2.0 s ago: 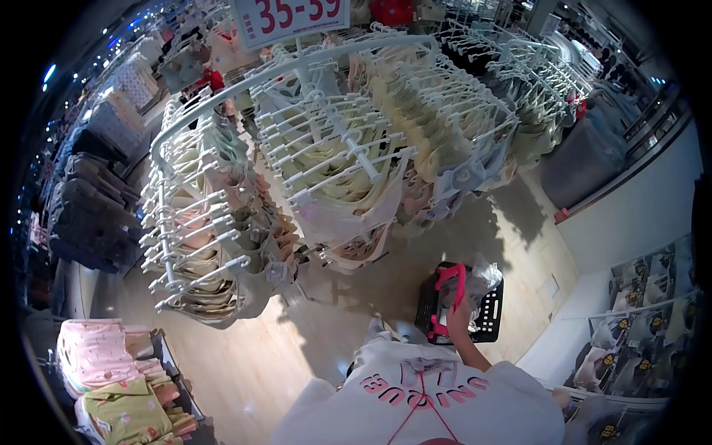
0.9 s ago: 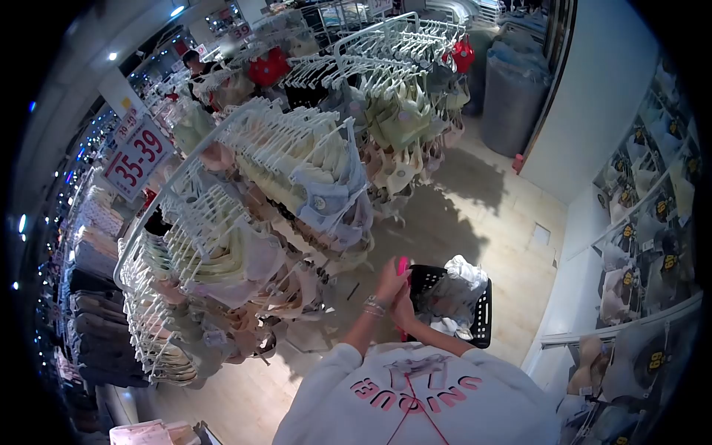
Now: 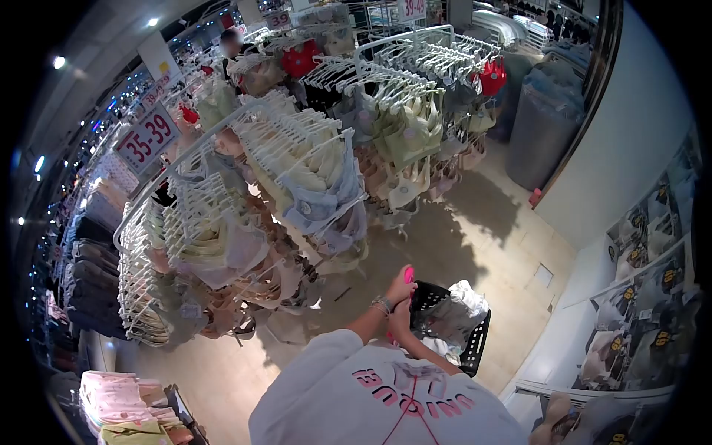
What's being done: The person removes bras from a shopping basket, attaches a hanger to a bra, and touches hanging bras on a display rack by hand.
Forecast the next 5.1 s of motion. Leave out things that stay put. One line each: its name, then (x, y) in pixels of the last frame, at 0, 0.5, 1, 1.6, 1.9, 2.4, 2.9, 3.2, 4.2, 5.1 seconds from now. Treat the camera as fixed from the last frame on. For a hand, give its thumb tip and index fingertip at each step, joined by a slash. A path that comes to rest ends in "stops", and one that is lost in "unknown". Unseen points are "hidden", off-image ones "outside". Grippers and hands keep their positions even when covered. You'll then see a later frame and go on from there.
black shopping basket with pink handle: (447, 324) (437, 322) (407, 318) (366, 309) (380, 309) (393, 297) (392, 282) (393, 279) (405, 291) (388, 306)
left hand: (416, 284)/(411, 265) (412, 283)/(407, 262) (381, 286)/(376, 264) (342, 302)/(340, 289) (360, 301)/(359, 300) (384, 318)/(380, 312) (397, 325)/(394, 307) (401, 319)/(397, 301) (395, 323)/(390, 310) (364, 328)/(358, 325)
right hand: (388, 305)/(406, 291) (385, 300)/(403, 286) (357, 305)/(371, 289) (328, 333)/(331, 312) (349, 336)/(349, 318) (382, 334)/(385, 323) (403, 321)/(406, 321) (407, 314)/(411, 313) outside (410, 399)/(419, 392)

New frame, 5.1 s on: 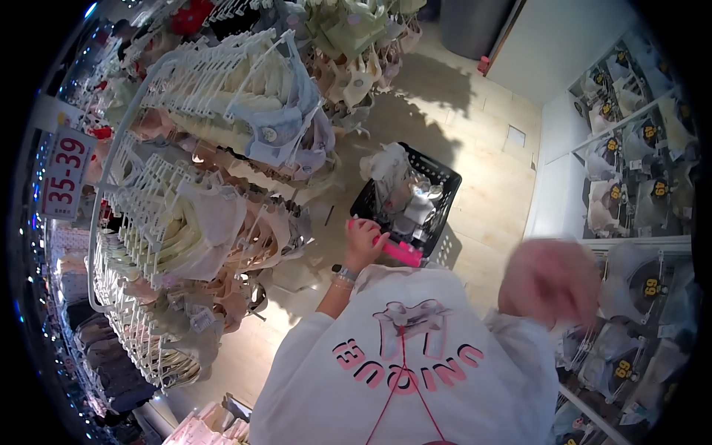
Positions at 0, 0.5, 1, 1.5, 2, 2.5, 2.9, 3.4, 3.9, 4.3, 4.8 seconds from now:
black shopping basket with pink handle: (407, 201) (376, 215) (359, 215) (360, 165) (399, 180) (402, 200) (406, 184) (434, 164) (460, 291) stops
white bra with price tag: hidden hidden hidden (416, 216) (416, 216) (417, 214) (419, 216) (419, 210) (423, 189) (436, 215) (416, 176)
left hand: (388, 237)/(379, 236) (358, 237)/(353, 248) (345, 237)/(345, 245) (355, 231)/(354, 234) (359, 234)/(362, 235) (356, 234)/(360, 239) (360, 229)/(365, 231) (375, 228)/(370, 227) (384, 205)/(393, 180) (416, 196)/(421, 189) (390, 156)/(413, 148)
right hand: (545, 286)/(550, 274) (403, 271)/(405, 265) (393, 241)/(397, 240) (392, 234)/(395, 233) (423, 224)/(427, 221) (420, 224)/(420, 220) (417, 229)/(418, 229) (430, 210)/(429, 211) (458, 189)/(451, 191) (490, 204)/(481, 193) (454, 236)/(430, 230)

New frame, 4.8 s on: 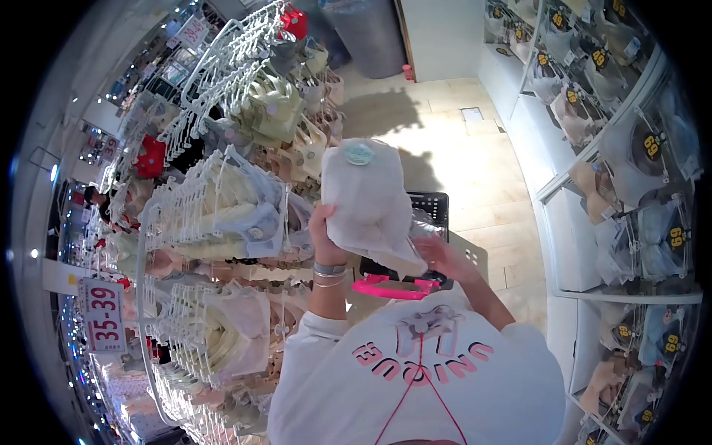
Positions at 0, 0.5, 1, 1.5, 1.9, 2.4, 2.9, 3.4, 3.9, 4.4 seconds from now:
white bra with price tag: (367, 206) (348, 218) (374, 217) (385, 209) (396, 220) (403, 235) (407, 238) (394, 271) (413, 269) (387, 249)
left hand: (328, 204)/(345, 187) (339, 226)/(300, 209) (307, 248)/(304, 238) (323, 239)/(323, 234) (321, 240)/(326, 227) (321, 244)/(355, 222) (318, 253)/(351, 232) (333, 266)/(361, 249) (328, 254)/(336, 237) (318, 266)/(320, 260)
right hand: (434, 233)/(414, 240) (390, 246)/(369, 258) (447, 204)/(441, 196) (460, 198)/(452, 194) (465, 200)/(452, 189) (484, 195)/(442, 190) (481, 217)/(461, 206) (428, 242)/(411, 236) (468, 246)/(454, 234) (446, 207)/(434, 198)

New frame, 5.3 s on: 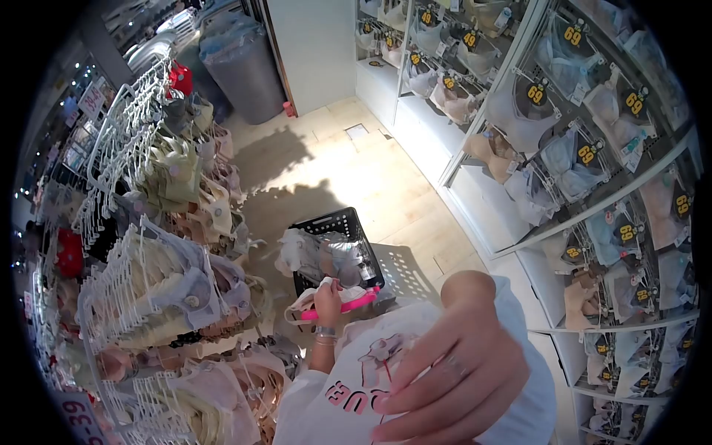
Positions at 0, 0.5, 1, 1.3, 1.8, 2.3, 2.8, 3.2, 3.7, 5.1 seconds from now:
black shopping basket with pink handle: (337, 258) (340, 243) (337, 220) (344, 207) (396, 200) (393, 196) (396, 209) (417, 229) (452, 245) (532, 311)
white bra with price tag: (323, 297) (348, 281) (342, 258) (337, 252) (335, 244) (333, 224) (349, 207) (373, 205) (408, 207) (501, 267)
left hand: (335, 280)/(337, 283) (336, 274)/(335, 278) (329, 253)/(327, 258) (321, 248)/(319, 250) (313, 227)/(311, 232) (322, 206)/(320, 206) (352, 180)/(349, 182) (378, 178)/(373, 177) (414, 179)/(410, 180) (515, 247)/(508, 243)
right hand: (444, 428)/(423, 425) (345, 295)/(355, 295) (341, 266)/(349, 273) (331, 262)/(337, 270) (312, 256)/(316, 261) (302, 240)/(307, 241) (318, 205)/(327, 209) (341, 198)/(347, 203) (377, 191)/(381, 198) (489, 247)/(485, 256)

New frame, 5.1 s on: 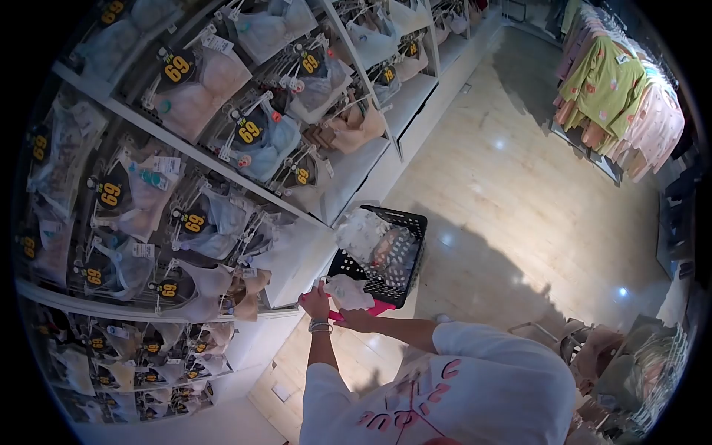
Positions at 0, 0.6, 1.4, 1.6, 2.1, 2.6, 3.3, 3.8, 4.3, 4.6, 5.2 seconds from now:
black shopping basket with pink handle: (380, 256) (374, 235) (383, 214) (398, 201) (488, 181) stops
white bra with price tag: (348, 293) (355, 264) (360, 236) (366, 223) (410, 200) (454, 146) (480, 111) (491, 134) (493, 126) (491, 125) (482, 129)
left hand: (321, 284)/(320, 290) (333, 247)/(335, 245) (345, 215)/(347, 215) (351, 202)/(353, 200) (402, 174)/(409, 178) (402, 121)/(410, 121) (397, 94)/(391, 88) (455, 162)/(467, 165) (449, 134)/(452, 132) (447, 122)/(451, 120) (449, 133)/(445, 125)
right hand: (333, 325)/(344, 317) (342, 286)/(353, 279) (344, 255)/(356, 251) (352, 246)/(363, 243) (432, 199)/(416, 212) (491, 150)/(482, 146) (533, 120)/(521, 113) (520, 122)/(511, 114) (541, 130)/(535, 122) (537, 130)/(533, 125) (527, 127)/(523, 124)

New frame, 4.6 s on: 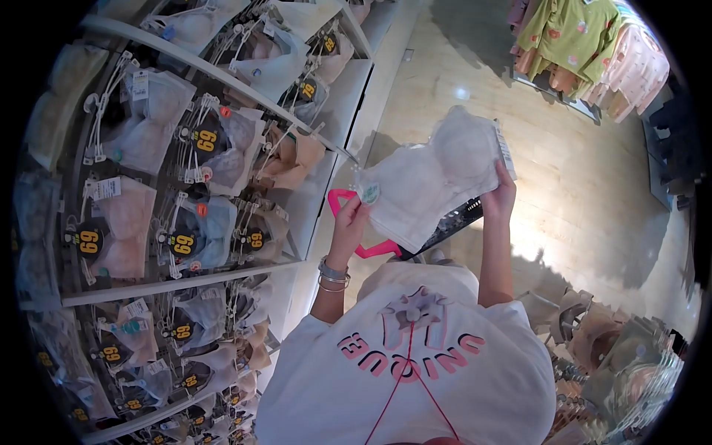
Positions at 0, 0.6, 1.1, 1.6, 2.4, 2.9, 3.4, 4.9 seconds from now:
black shopping basket with pink handle: (443, 221) (443, 221) (443, 221) (443, 221) (443, 221) (443, 221) (469, 189) (444, 173)
white bra with price tag: (432, 179) (419, 187) (429, 191) (433, 184) (434, 185) (447, 187) (384, 196) hidden
left hand: (369, 203)/(375, 194) (375, 215)/(370, 199) (369, 213)/(370, 204) (361, 196)/(368, 197) (359, 193)/(368, 194) (346, 191)/(365, 177) (236, 205)/(248, 180) (369, 145)/(369, 144)
right hand: (499, 162)/(493, 148) (483, 162)/(479, 150) (493, 169)/(482, 159) (509, 171)/(489, 158) (502, 175)/(488, 162) (502, 181)/(486, 171) (440, 193)/(419, 189) (385, 214)/(385, 200)

